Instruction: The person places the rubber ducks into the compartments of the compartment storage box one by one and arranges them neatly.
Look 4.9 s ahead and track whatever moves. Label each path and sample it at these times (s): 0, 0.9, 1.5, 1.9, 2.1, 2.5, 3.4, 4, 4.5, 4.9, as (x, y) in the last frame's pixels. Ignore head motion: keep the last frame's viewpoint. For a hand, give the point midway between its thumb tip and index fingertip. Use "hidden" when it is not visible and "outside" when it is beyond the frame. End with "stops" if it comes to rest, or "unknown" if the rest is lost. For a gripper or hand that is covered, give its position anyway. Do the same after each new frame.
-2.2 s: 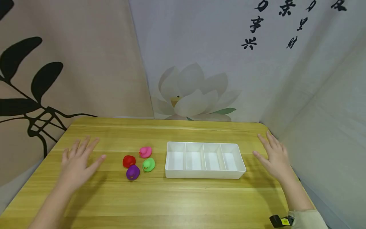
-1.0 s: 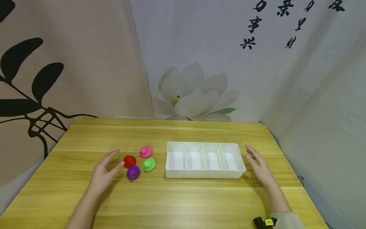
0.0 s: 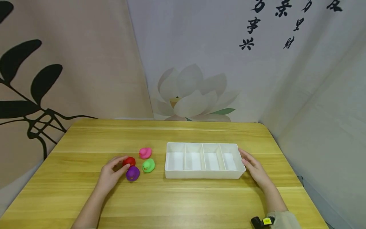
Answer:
red rubber duck: (129, 162) (128, 162) (128, 158) (132, 157) (137, 157) (149, 159) (182, 159) (201, 160) (215, 159) (223, 156)
left hand: (126, 160) (125, 160) (125, 156) (130, 154) (134, 154) (147, 156) (180, 158) (200, 158) (214, 157) (221, 154)

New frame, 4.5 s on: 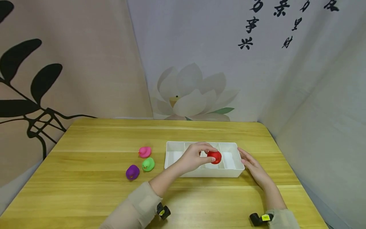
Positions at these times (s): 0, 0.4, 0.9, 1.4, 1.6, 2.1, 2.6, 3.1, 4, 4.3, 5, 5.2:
red rubber duck: (214, 157) (222, 155) (227, 153) (228, 155) (228, 155) (228, 157) (228, 158) stops
left hand: (213, 155) (220, 153) (226, 152) (228, 153) (228, 153) (228, 156) (228, 156) (228, 159) (227, 158) (227, 157) (223, 154) (221, 155)

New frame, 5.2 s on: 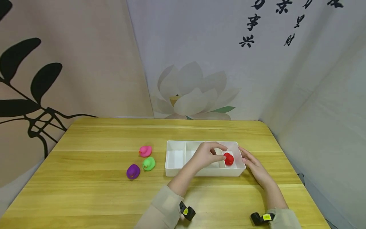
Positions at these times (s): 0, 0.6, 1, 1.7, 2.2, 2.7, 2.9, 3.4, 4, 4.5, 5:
left hand: (223, 154) (212, 162) (196, 167) (168, 170) (151, 171) (134, 168) (132, 168) (128, 170) (130, 171) (129, 170) (129, 167)

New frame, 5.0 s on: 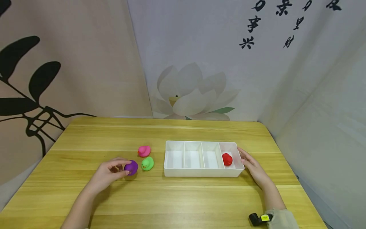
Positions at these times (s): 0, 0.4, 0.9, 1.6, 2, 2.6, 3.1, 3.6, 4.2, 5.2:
purple rubber duck: (131, 168) (137, 165) (148, 161) (170, 156) (184, 154) (199, 156) (208, 154) (211, 155) (210, 155) (211, 158)
left hand: (128, 167) (133, 165) (144, 160) (167, 155) (181, 154) (196, 155) (205, 154) (209, 154) (209, 154) (210, 157)

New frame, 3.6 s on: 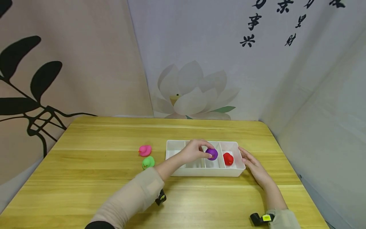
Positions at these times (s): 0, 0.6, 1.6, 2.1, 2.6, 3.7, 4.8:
left hand: (210, 153) (210, 153) (210, 156) (209, 157) (209, 154) (185, 153) (150, 155)

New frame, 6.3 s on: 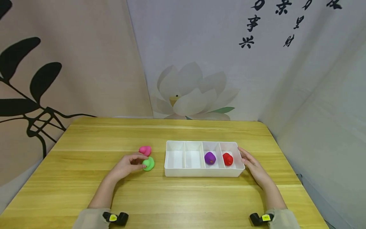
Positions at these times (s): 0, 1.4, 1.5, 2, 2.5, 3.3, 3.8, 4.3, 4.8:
green rubber duck: (148, 163) (152, 159) (153, 157) (164, 156) (178, 160) (193, 160) (196, 159) stops
left hand: (145, 162) (148, 157) (149, 157) (160, 155) (174, 160) (190, 159) (194, 158) stops

